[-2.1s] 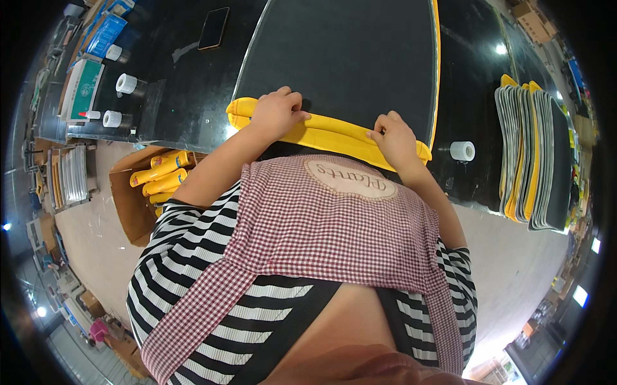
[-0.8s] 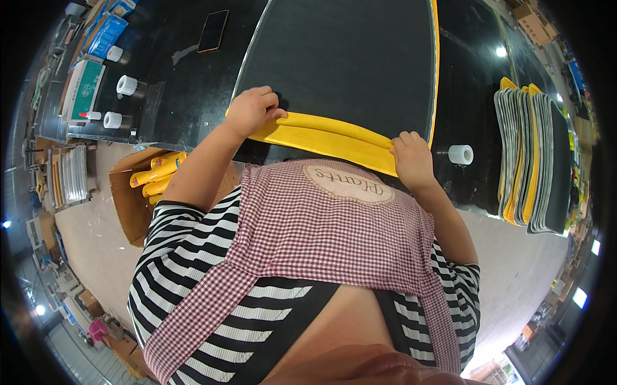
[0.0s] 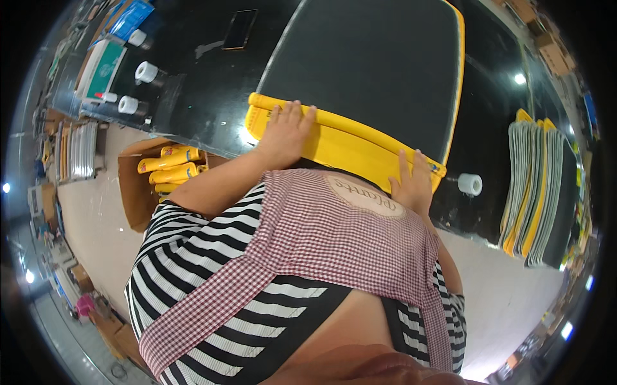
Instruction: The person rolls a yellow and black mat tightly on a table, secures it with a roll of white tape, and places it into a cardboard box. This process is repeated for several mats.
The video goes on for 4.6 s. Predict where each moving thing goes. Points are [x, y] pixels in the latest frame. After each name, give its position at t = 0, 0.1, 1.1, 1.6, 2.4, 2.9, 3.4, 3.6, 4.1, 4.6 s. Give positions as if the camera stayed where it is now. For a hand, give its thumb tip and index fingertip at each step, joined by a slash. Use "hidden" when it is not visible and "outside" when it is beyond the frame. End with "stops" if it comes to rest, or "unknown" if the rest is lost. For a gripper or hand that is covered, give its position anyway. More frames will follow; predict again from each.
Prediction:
yellow mat with black backing: [364, 77] [360, 72] [377, 40] [381, 27] [365, 72] [384, 44] [384, 56] [363, 113] stops
left hand: [293, 126]/[298, 109] [305, 133]/[306, 104] [344, 81]/[342, 48] [351, 56]/[350, 41] [357, 90]/[354, 81] [395, 62]/[389, 37] [374, 81]/[371, 56] [351, 147]/[349, 118] [281, 92]/[271, 80] [298, 72]/[290, 57]
right hand: [396, 169]/[400, 145] [392, 175]/[403, 150] [399, 101]/[419, 77] [409, 77]/[417, 69] [400, 136]/[408, 114] [408, 80]/[422, 66] [402, 91]/[417, 78] [383, 160]/[401, 133] [433, 171]/[440, 161] [388, 160]/[396, 135]

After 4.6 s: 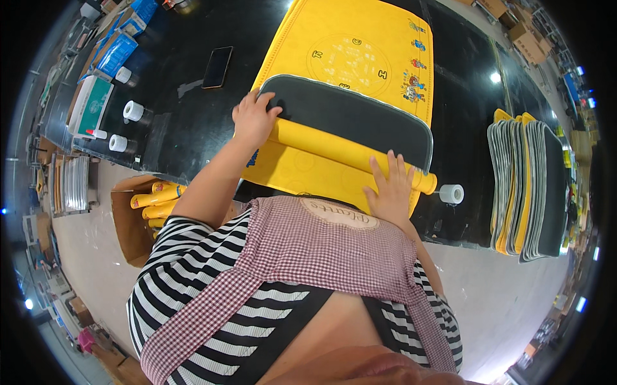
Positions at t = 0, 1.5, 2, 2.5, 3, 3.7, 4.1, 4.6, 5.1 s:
yellow mat with black backing: [342, 140] [346, 132] [346, 132] [340, 145] [342, 122] [358, 77] [359, 76] [353, 111] [362, 83]
white tape roll: [451, 194] [391, 137] [369, 130] [336, 188] [358, 114] [369, 58] [365, 92] [370, 106] [365, 118]
left hand: [276, 108]/[267, 94] [322, 160]/[337, 139] [361, 131]/[367, 121] [350, 128]/[351, 120] [322, 148]/[334, 117] [348, 88]/[351, 67] [346, 93]/[347, 74] [342, 123]/[353, 98] [351, 96]/[353, 73]
right hand: [368, 185]/[374, 160] [386, 131]/[384, 123] [364, 125]/[360, 124] [339, 169]/[359, 128] [358, 114]/[360, 92] [369, 63]/[370, 57] [360, 96]/[360, 76] [363, 108]/[364, 100] [361, 117]/[360, 96]

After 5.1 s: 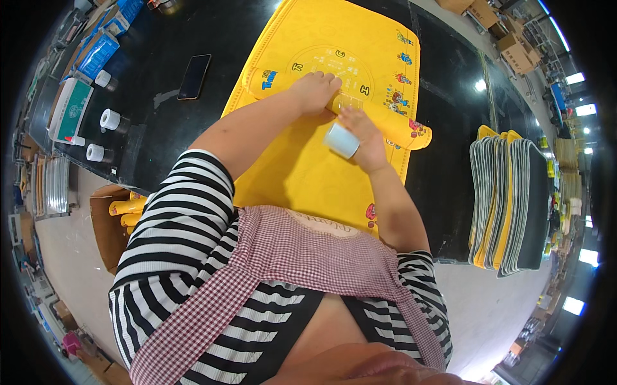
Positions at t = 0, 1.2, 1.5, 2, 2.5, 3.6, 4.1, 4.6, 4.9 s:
yellow mat with black backing: [342, 102] [334, 98] [282, 70] [94, 206] [127, 220] hidden hidden hidden hidden
yellow mat with black backing: [328, 120] [328, 120] [328, 120] [328, 120] [278, 136] [316, 150] [328, 157] outside [381, 65]
white tape roll: [342, 141] [338, 153] [422, 193] [422, 211] [426, 208] stops
left hand: [331, 112]/[334, 89] [332, 111]/[326, 90] [293, 94]/[269, 72] [95, 185]/[82, 201] [212, 168]/[202, 159] [208, 131]/[224, 118] [207, 145]/[218, 131] unknown
right hand: [339, 137]/[339, 115] [331, 154]/[330, 134] [424, 194]/[425, 186] [434, 207]/[429, 206] [398, 195]/[403, 187] [381, 204]/[399, 192] [372, 203]/[389, 190] [560, 108]/[547, 83] unknown

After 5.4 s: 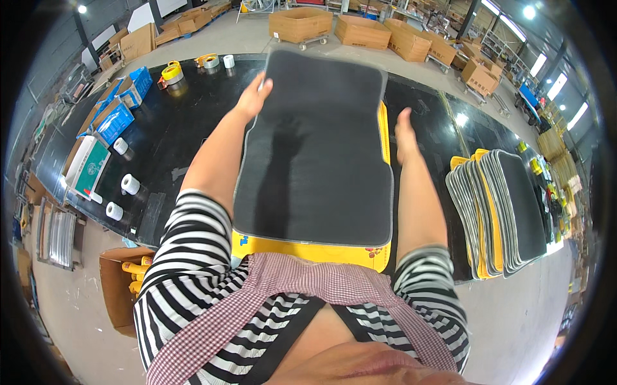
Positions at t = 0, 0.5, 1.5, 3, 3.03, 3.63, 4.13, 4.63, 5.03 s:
yellow mat with black backing: [318, 149] [312, 159] [312, 164] [307, 193] [307, 194] [309, 191] stops
left hand: [271, 83]/[264, 74] [242, 201]/[237, 183] [244, 214]/[241, 195] [284, 248]/[289, 238] [283, 248]/[288, 240] [286, 234]/[279, 233] [271, 233]/[272, 231] [268, 231]/[252, 229] [261, 226]/[251, 222]
right hand: [401, 111]/[398, 121] [374, 217]/[389, 204] [379, 212]/[386, 197] [335, 254]/[331, 245] [335, 255]/[331, 247] [336, 242]/[342, 239] [356, 249]/[343, 241] [356, 243]/[361, 243] [356, 248]/[361, 244]

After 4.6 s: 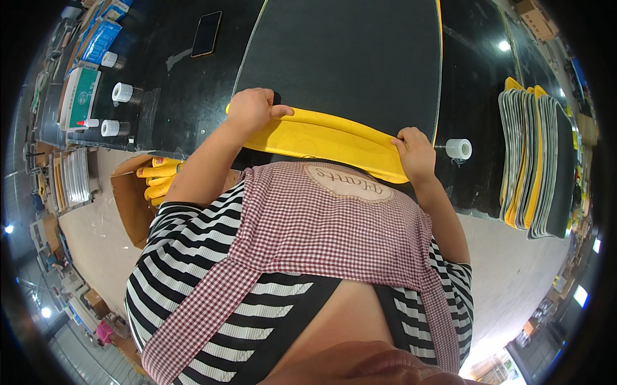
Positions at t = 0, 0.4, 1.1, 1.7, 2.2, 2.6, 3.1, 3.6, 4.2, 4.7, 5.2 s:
yellow mat with black backing: [344, 65] [346, 63] [344, 51] [352, 20] [355, 9] [348, 29] [331, 69] [355, 21] [355, 48] [339, 103] [335, 104]
left hand: [287, 112]/[266, 110] [278, 105]/[265, 101] [270, 93]/[275, 88] [335, 29]/[318, 3] [330, 40]/[335, 18] [321, 65]/[321, 50] [332, 146]/[345, 117] [368, 43]/[372, 21] [342, 66]/[347, 42] [238, 92]/[230, 81] [244, 97]/[236, 85]
right hand: [395, 139]/[401, 140] [395, 146]/[400, 142] [407, 134]/[405, 123] [392, 78]/[397, 59] [376, 54]/[391, 32] [383, 77]/[384, 62] [375, 129]/[379, 92] [378, 33]/[389, 15] [365, 74]/[373, 50] [423, 144]/[430, 133] [434, 159]/[433, 163]

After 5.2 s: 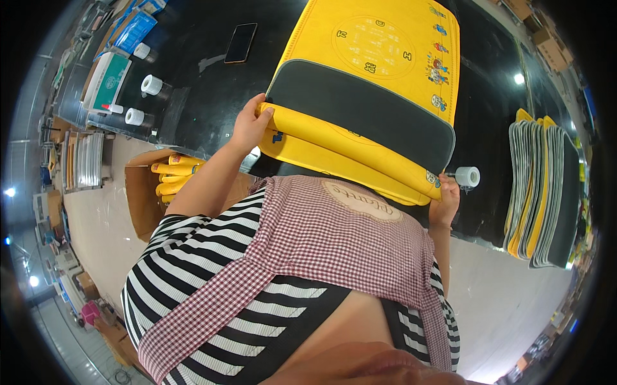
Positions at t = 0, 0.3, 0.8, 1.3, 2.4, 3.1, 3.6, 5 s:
yellow mat with black backing: [355, 125] [359, 123] [360, 110] [363, 118] [365, 115] [364, 108] [371, 74] [371, 36]
white tape roll: [468, 176] [468, 176] [468, 176] [464, 176] [365, 142] [371, 106] [379, 74] [386, 34]
left hand: [270, 109]/[264, 97] [274, 100]/[262, 84] [351, 127]/[369, 103] [345, 127]/[365, 108] [378, 107]/[378, 104] [342, 132]/[351, 103] [359, 84]/[369, 61] [367, 50]/[368, 29]
right hand: [444, 184]/[442, 188] [396, 177]/[406, 153] [428, 127]/[437, 110] [472, 177]/[472, 169] [363, 133]/[390, 90] [372, 106]/[381, 73] [374, 75]/[378, 62] [378, 41]/[377, 29]

